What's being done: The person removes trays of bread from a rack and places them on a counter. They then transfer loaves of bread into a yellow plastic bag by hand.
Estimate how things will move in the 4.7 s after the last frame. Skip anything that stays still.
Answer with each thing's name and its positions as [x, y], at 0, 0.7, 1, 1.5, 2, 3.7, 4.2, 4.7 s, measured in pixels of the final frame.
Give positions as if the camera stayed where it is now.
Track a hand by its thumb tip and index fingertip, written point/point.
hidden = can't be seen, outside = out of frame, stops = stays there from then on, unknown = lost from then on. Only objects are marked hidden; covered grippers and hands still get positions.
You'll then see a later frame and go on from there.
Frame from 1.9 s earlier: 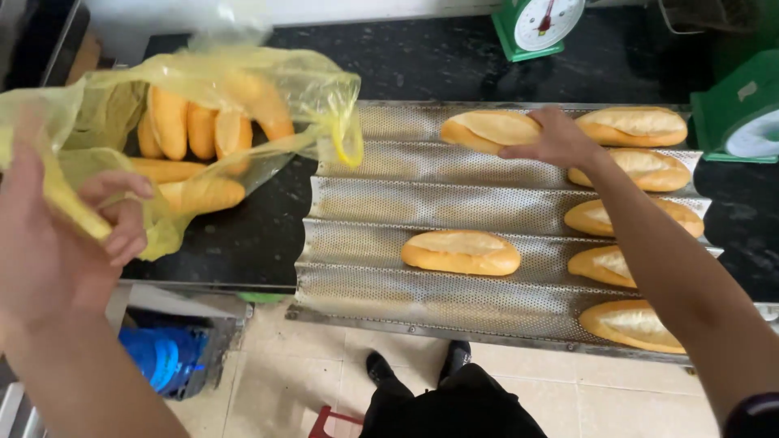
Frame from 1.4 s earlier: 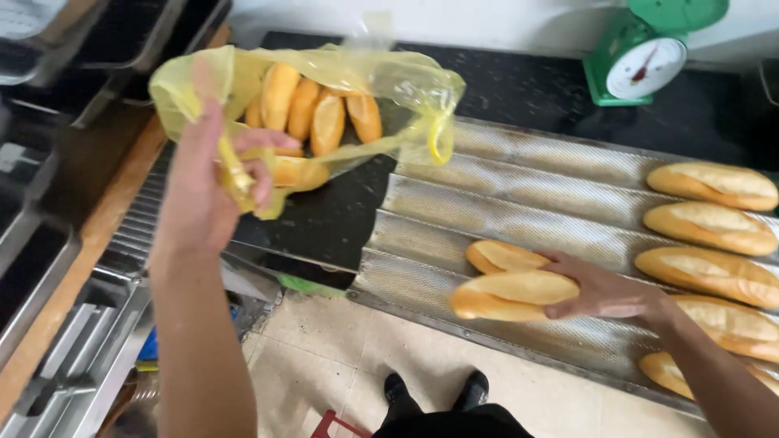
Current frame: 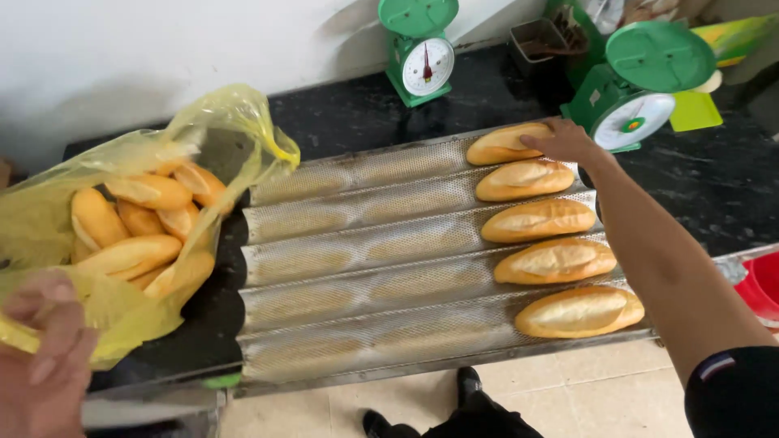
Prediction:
yellow plastic bag: [106, 242] [176, 225] [162, 228] [156, 249] [119, 266] hidden hidden [126, 258]
golden bread loaf: [509, 144] [508, 148] [529, 174] [529, 202] [370, 193] hidden hidden hidden
golden bread loaf: [525, 180] [525, 180] [525, 180] [552, 224] [329, 182] hidden hidden hidden
golden bread loaf: [554, 260] [554, 260] [554, 260] [554, 260] [554, 260] [510, 270] [451, 276] [447, 268]
golden bread loaf: [579, 311] [579, 311] [579, 311] [579, 311] [579, 311] [579, 311] [579, 311] [522, 299]
right hand: [525, 136]/[547, 114] [533, 171]/[536, 129] [566, 175]/[549, 170] [564, 203]/[551, 201] [408, 190]/[389, 173] [534, 292]/[524, 244] [503, 299]/[503, 241] [547, 338]/[554, 276]

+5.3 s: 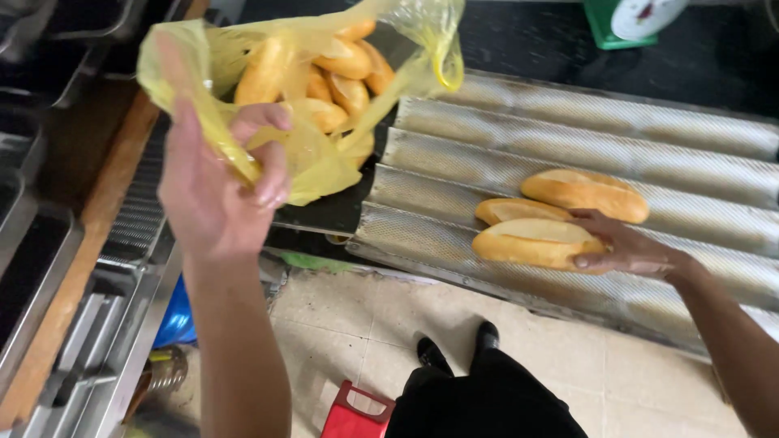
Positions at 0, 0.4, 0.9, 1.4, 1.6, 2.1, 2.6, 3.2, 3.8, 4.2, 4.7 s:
yellow plastic bag: [304, 97] [275, 82] [258, 90] [264, 94] [259, 95] [258, 107] [296, 69] [317, 46] [331, 39] [313, 55] [276, 36]
golden bread loaf: [584, 195] [584, 195] [584, 195] [554, 182] [447, 131] hidden hidden hidden hidden hidden hidden
golden bread loaf: [523, 213] [423, 124] hidden hidden hidden hidden hidden hidden hidden hidden hidden
golden bread loaf: [539, 243] [466, 152] hidden hidden hidden hidden hidden hidden hidden hidden hidden
left hand: [171, 105]/[171, 34] [175, 130]/[165, 72] [54, 99]/[79, 30] [131, 105]/[145, 49] [176, 121]/[228, 118] [95, 126]/[102, 123] [235, 146]/[171, 117] [277, 110]/[216, 89] [353, 159]/[289, 129] [351, 156]/[328, 136] [293, 131]/[282, 135]
right hand: [574, 263]/[563, 226] [522, 157]/[488, 145] [381, 127]/[367, 106] [564, 214]/[564, 165] [474, 163]/[459, 100] [373, 75]/outside outside outside [413, 64]/[412, 46] [376, 54]/[379, 28] [386, 46]/[397, 44]

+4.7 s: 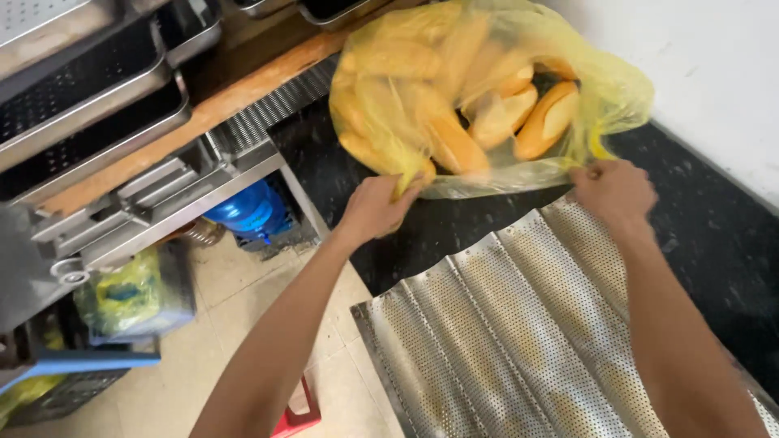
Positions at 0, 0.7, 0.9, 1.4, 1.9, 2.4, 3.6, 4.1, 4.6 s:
yellow plastic bag: [475, 97] [490, 344] stops
golden bread loaf: hidden hidden hidden hidden hidden hidden outside [250, 424] outside
golden bread loaf: hidden hidden hidden hidden hidden hidden outside [403, 428] outside
left hand: [414, 189]/[404, 180] [199, 430]/[203, 390] outside outside outside outside outside unknown
right hand: [573, 173]/[587, 177] [271, 311]/[273, 294] outside outside outside outside outside outside outside

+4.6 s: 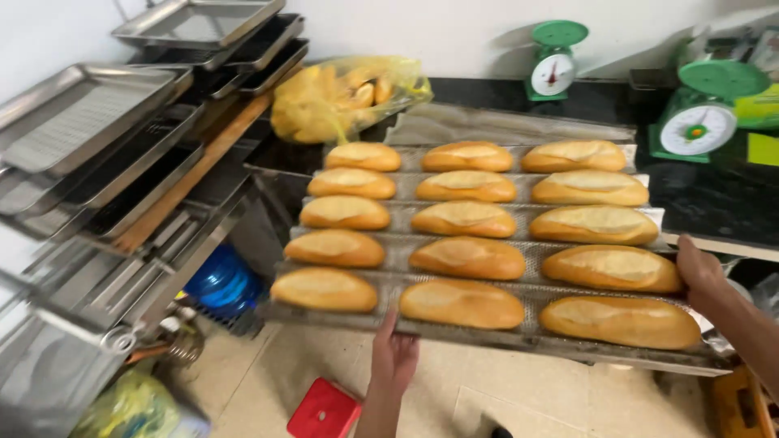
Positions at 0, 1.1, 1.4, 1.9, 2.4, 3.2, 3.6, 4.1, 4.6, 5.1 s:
yellow plastic bag: [341, 97] [341, 97] [341, 97] [343, 83] [333, 43] [307, 45] [312, 48] [310, 53] [300, 49] [301, 49]
perforated metal baguette tray: [487, 243] [517, 190] [493, 182] stops
golden bread loaf: [363, 157] [436, 90] [436, 90] [432, 94] [420, 105] [335, 74] hidden hidden hidden hidden
golden bread loaf: [352, 184] [419, 107] [419, 107] [419, 107] [419, 107] [336, 55] hidden hidden hidden hidden
golden bread loaf: [344, 213] [408, 122] [408, 122] [408, 122] [408, 122] [408, 122] [417, 132] [398, 113] [387, 115] [299, 63]
golden bread loaf: [333, 248] [395, 137] [395, 137] [395, 137] [395, 137] [395, 137] [395, 137] [395, 137] [382, 111] hidden
golden bread loaf: [324, 290] [391, 166] stops
golden bread loaf: [466, 157] [516, 117] stops
golden bread loaf: [465, 187] [508, 133] stops
golden bread loaf: [464, 220] [496, 148] stops
golden bread loaf: [467, 258] [494, 181] stops
golden bread loaf: [461, 304] [480, 198] stops
golden bread loaf: [573, 157] [594, 135] stops
golden bread loaf: [589, 189] [582, 149] stops
golden bread loaf: [593, 225] [585, 176] stops
golden bread loaf: [612, 269] [591, 212] stops
golden bread loaf: [620, 321] [572, 232] stops
left hand: [390, 312]/[399, 305] [438, 195]/[439, 233] [395, 168]/[398, 180] [345, 145]/[340, 151] [298, 51]/[296, 46] [262, 29]/[275, 38] [277, 36]/[280, 36] [278, 46]/[293, 52] [270, 48]/[291, 60] [273, 51]/[296, 62]
right hand: [683, 234]/[666, 249] [613, 164]/[619, 169] [484, 118]/[489, 115] [443, 109]/[464, 103] [443, 119]/[451, 126] [345, 72]/[353, 63] [431, 140]/[440, 139] [421, 130]/[428, 140] [415, 133]/[420, 139] [354, 98]/[358, 97]

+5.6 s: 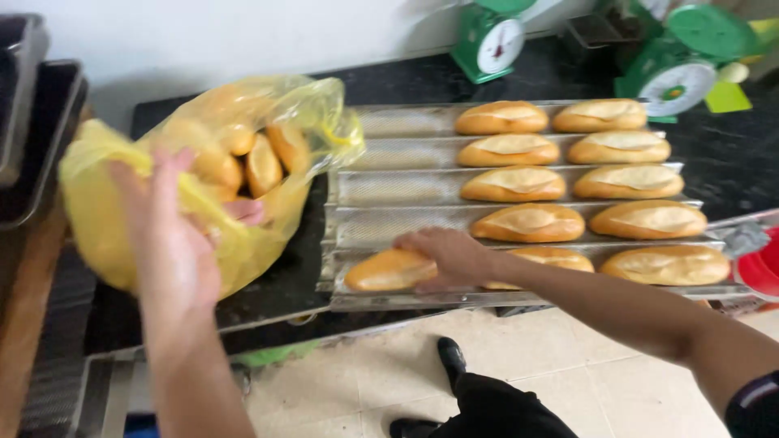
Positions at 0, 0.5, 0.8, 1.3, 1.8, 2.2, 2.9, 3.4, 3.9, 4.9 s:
yellow plastic bag: [213, 183] [228, 169] [242, 173] [218, 192] [215, 188] [254, 180] [225, 198] [210, 199] [258, 175] [286, 191]
golden bread loaf: [392, 270] [502, 99] [479, 130] [296, 181] hidden hidden hidden hidden hidden hidden
golden bread loaf: [502, 118] [502, 118] [452, 109] [255, 165] hidden hidden hidden hidden hidden hidden
golden bread loaf: [509, 151] [509, 151] [509, 151] [509, 151] [509, 151] [512, 150] [479, 202] [160, 184] hidden hidden
golden bread loaf: [512, 185] [512, 185] [512, 185] [512, 185] [512, 185] [512, 185] [458, 181] [241, 162] hidden hidden
golden bread loaf: [527, 223] [527, 223] [527, 223] [527, 223] [527, 223] [527, 223] [527, 223] [527, 223] [527, 223] [523, 303]
golden bread loaf: [538, 264] [538, 264] [538, 264] [538, 264] [538, 264] [538, 264] [538, 264] [538, 264] [538, 264] [502, 258]
left hand: [163, 159]/[130, 147] [50, 187]/[106, 177] [45, 194]/[51, 187] [82, 223]/[104, 202] [73, 200]/[103, 170] [141, 195]/[157, 167] [87, 214]/[74, 185] [102, 201]/[107, 171] [143, 181]/[139, 144] [175, 193]/[147, 167]
right hand: [420, 290]/[400, 245] [511, 98]/[501, 101] [488, 126]/[470, 111] [312, 175]/[283, 144] [398, 126]/[389, 108] [528, 154]/[539, 135] [500, 192]/[489, 171] [224, 154]/[207, 140] [535, 201]/[529, 184] [567, 304]/[526, 273]

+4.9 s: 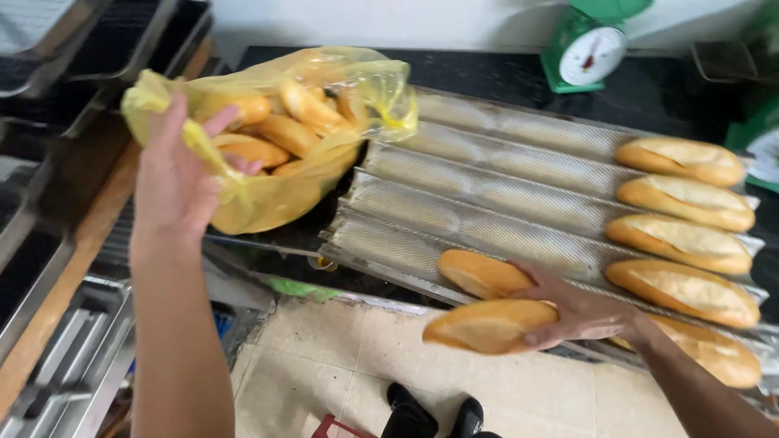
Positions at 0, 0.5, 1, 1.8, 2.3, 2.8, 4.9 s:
yellow plastic bag: [280, 134] [240, 130] [194, 126] [259, 135] [287, 139] [315, 142] hidden
golden bread loaf: [491, 326] [388, 165] hidden hidden hidden hidden hidden
golden bread loaf: [489, 275] [378, 123] hidden hidden hidden hidden hidden
golden bread loaf: [679, 161] [679, 161] [679, 161] [679, 161] [667, 152] [666, 214] hidden
golden bread loaf: [685, 202] [685, 202] [685, 202] [685, 202] [685, 202] [655, 223] hidden
golden bread loaf: [679, 243] [679, 243] [679, 243] [679, 243] [679, 243] [679, 243] [669, 259]
left hand: [171, 100]/[176, 79] [164, 117]/[172, 97] outside [125, 87]/[174, 91] unknown
right hand: [526, 342]/[507, 299] [409, 172]/[406, 144] [329, 88]/[292, 19] [539, 114]/[540, 102] [676, 170]/[708, 145] [694, 223]/[690, 201] [681, 284]/[703, 256]

